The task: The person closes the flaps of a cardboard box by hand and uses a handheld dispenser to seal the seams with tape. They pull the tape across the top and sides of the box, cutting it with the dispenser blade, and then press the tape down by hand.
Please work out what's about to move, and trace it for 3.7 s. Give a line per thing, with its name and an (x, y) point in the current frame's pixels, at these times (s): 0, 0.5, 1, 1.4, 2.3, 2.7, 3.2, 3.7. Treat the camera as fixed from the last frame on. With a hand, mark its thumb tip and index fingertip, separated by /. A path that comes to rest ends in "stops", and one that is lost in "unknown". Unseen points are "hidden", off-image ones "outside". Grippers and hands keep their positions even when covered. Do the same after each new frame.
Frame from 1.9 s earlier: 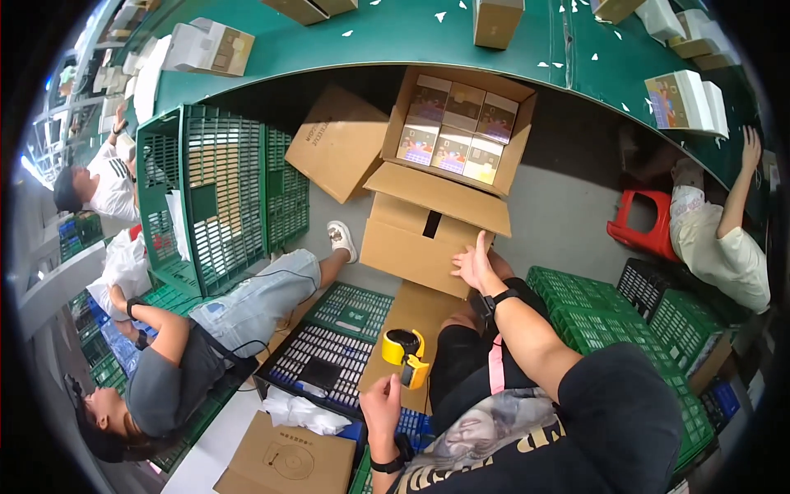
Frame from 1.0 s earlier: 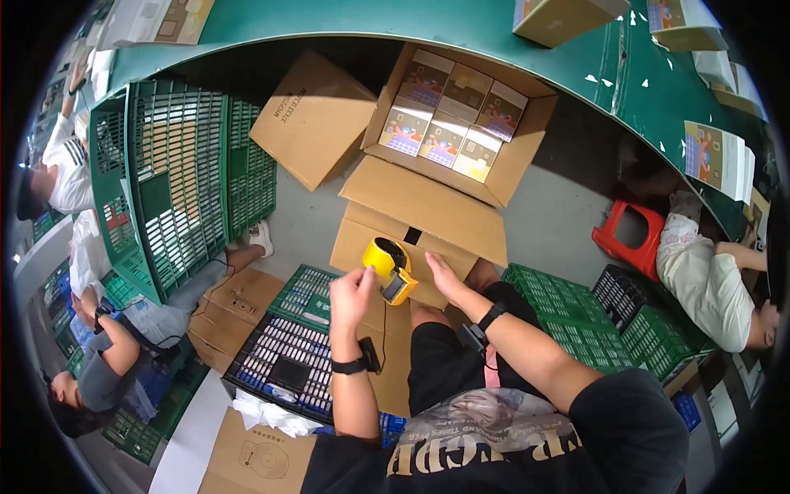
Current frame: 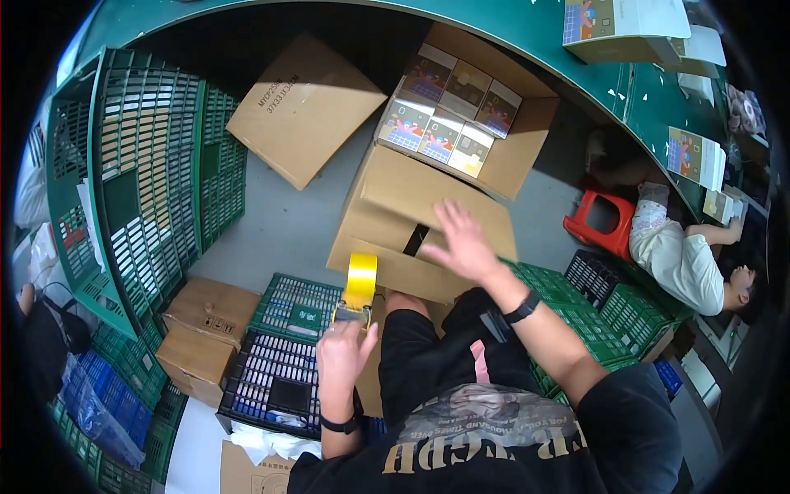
yellow tape dispenser: (358, 289) (325, 321) (344, 297) (412, 245) (353, 243) (418, 326) (494, 406) (501, 451)
left hand: (369, 326)/(359, 327) (339, 365)/(332, 356) (375, 352)/(370, 342) (369, 266)/(372, 260) (364, 304)/(365, 296) (402, 368)/(413, 361) outside outside
right hand: (428, 248)/(443, 205) (402, 278)/(418, 231) (408, 242)/(412, 219) (420, 249)/(419, 225) (414, 253)/(413, 219) (412, 262)/(392, 268) (502, 379)/(488, 317) (515, 443)/(510, 437)

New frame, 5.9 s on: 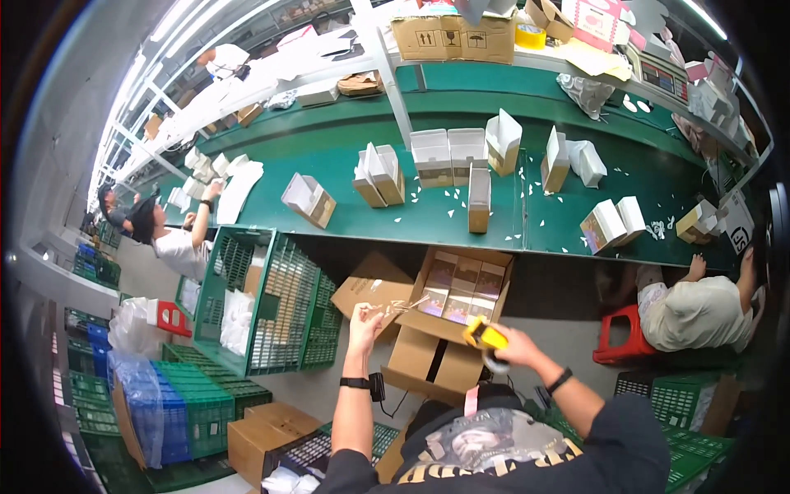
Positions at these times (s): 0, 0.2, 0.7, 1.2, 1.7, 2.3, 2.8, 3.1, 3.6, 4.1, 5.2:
yellow tape dispenser: (488, 341) (517, 371) (507, 375) (471, 310) (425, 354) (430, 363) (420, 362) (419, 364) (427, 370) (424, 369) (432, 368)
plain brown cardboard box: (436, 358) (436, 358) (436, 358) (436, 358) (425, 349) stops
crumpled strip of clear tape: (397, 308) (393, 237) (388, 237) stops
left hand: (381, 311)/(372, 306) (379, 254)/(370, 253) (375, 245)/(376, 258) (407, 382)/(413, 389) (406, 352)/(408, 365) (406, 352)/(415, 351) (404, 355)/(407, 355) (403, 355)/(406, 356) (409, 360)/(413, 360) (414, 357)/(415, 357) (417, 355)/(418, 355)
right hand: (495, 352)/(488, 324) (523, 385)/(523, 356) (513, 387)/(516, 360) (479, 317)/(471, 297) (436, 365)/(427, 344) (437, 373)/(427, 351) (437, 375)/(424, 355) (438, 377)/(423, 356) (447, 386)/(432, 366) (434, 382)/(431, 356) (444, 380)/(439, 354)

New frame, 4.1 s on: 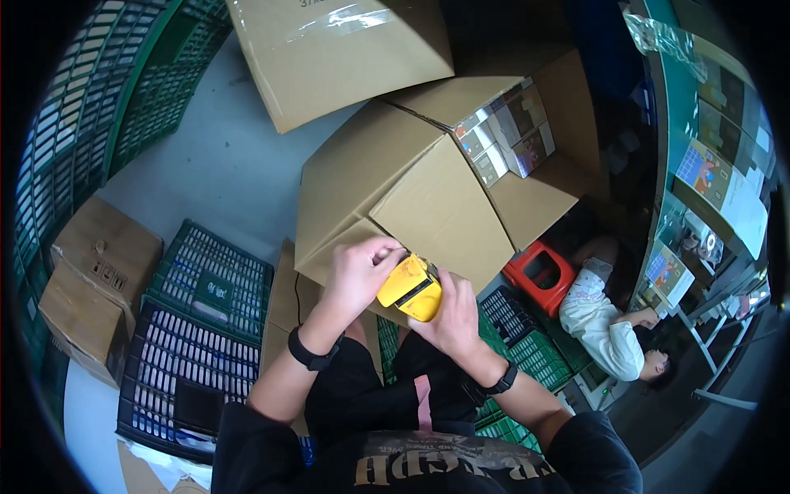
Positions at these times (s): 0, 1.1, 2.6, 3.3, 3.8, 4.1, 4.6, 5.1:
yellow tape dispenser: (411, 288) (414, 276) (436, 281) (418, 273) (417, 271) (418, 273) (406, 263) (418, 284)
plain brown cardboard box: (402, 206) (402, 206) (402, 206) (402, 206) (402, 206) (402, 206) (426, 224) (418, 240)
left hand: (399, 251)/(397, 248) (394, 233)/(395, 231) (351, 182)/(353, 182) (345, 161)/(343, 164) (347, 171)/(340, 169) (345, 188)/(333, 180) (383, 158)/(353, 152) (372, 153)/(348, 163)
right hand: (413, 310)/(436, 266) (432, 314)/(448, 263) (443, 317)/(462, 273) (429, 310)/(448, 262) (428, 309)/(448, 262) (428, 310)/(448, 264) (415, 305)/(436, 258) (420, 320)/(436, 278)

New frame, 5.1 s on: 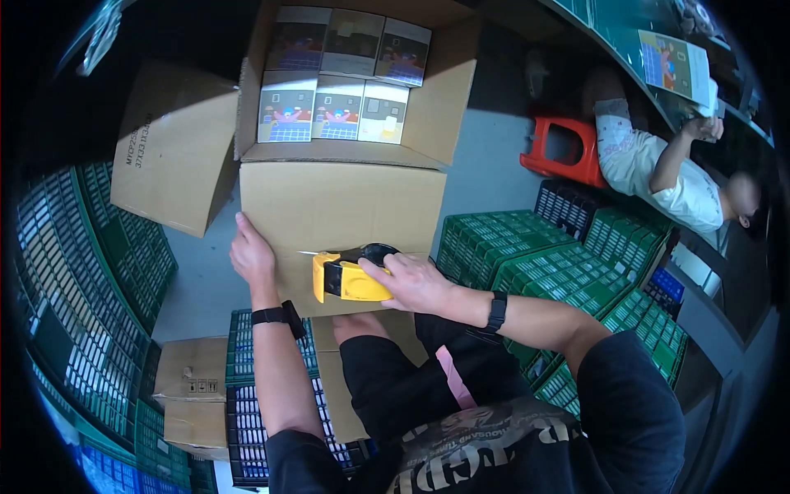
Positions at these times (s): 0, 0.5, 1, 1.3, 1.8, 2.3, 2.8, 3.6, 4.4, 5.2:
yellow tape dispenser: (354, 275) (434, 269) (454, 261) (446, 255) (433, 251) (436, 249) (438, 248) (449, 243) (480, 249) (352, 328)
plain brown cardboard box: (339, 235) (335, 242) (334, 242) (341, 236) (340, 228) (361, 221) (368, 217) (339, 223) (303, 242) (370, 241)
left hand: (239, 213)/(250, 222) (230, 215)/(240, 230) (223, 217)/(232, 232) (237, 226)/(209, 222) (394, 263)/(394, 229) (383, 275)/(400, 253) (378, 273)/(398, 255) (383, 261)/(379, 240) (226, 254)/(206, 253) (290, 293)/(304, 289)
right hand: (386, 303)/(363, 262) (459, 290)/(443, 257) (475, 280)/(463, 250) (464, 268)/(452, 240) (451, 266)/(441, 239) unknown

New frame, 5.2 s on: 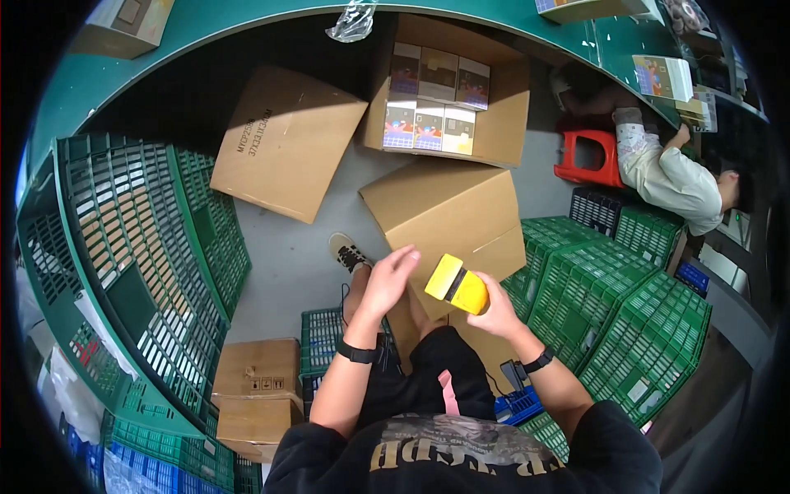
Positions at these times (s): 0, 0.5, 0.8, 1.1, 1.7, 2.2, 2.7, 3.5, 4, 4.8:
yellow tape dispenser: (457, 285) (395, 285) (409, 306) (412, 322) (427, 354) (438, 387) (440, 391) (556, 444) (531, 469) (541, 445)
left hand: (412, 256)/(418, 257) (375, 257)/(380, 261) (387, 261)/(391, 266) (390, 272)/(394, 278) (387, 329)/(389, 328) (364, 386)/(370, 382) (366, 380)/(370, 377) outside outside outside
right hand: (469, 313)/(476, 272) (412, 313)/(418, 276) (417, 331)/(431, 298) (416, 348)/(435, 316) (445, 377)/(448, 344) (463, 407)/(458, 386) (465, 408)/(464, 379) (534, 435)/(597, 448) (528, 452)/(568, 468) (533, 438)/(571, 451)

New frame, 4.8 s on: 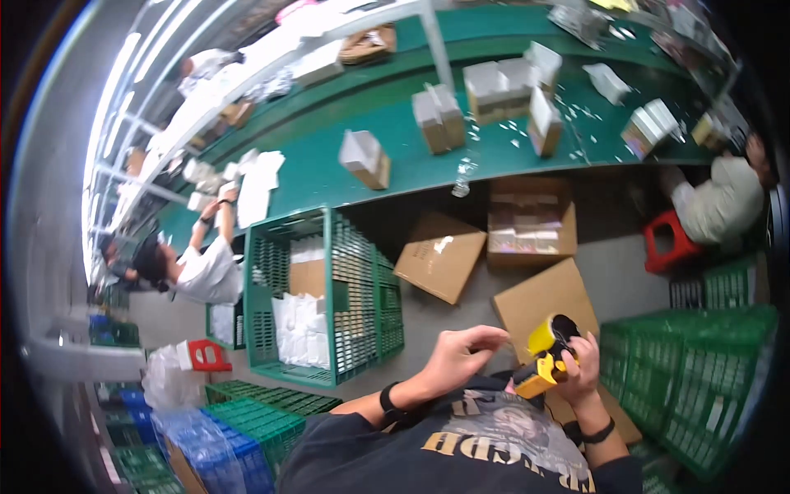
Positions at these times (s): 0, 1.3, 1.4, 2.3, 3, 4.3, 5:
yellow tape dispenser: (547, 356) (549, 358) (549, 363) (508, 329) (503, 318) (498, 329) (497, 335)
left hand: (496, 346)/(501, 337) (475, 364)/(485, 356) (474, 366)/(484, 359) (494, 294)/(494, 295) (498, 291)/(496, 294) (483, 293)/(479, 304) (491, 301)/(485, 319)
right hand: (550, 366)/(566, 355) (564, 366)/(575, 355) (561, 369)/(572, 357) (511, 350)/(524, 327) (504, 334)/(517, 314) (505, 347)/(514, 322) (503, 352)/(512, 328)

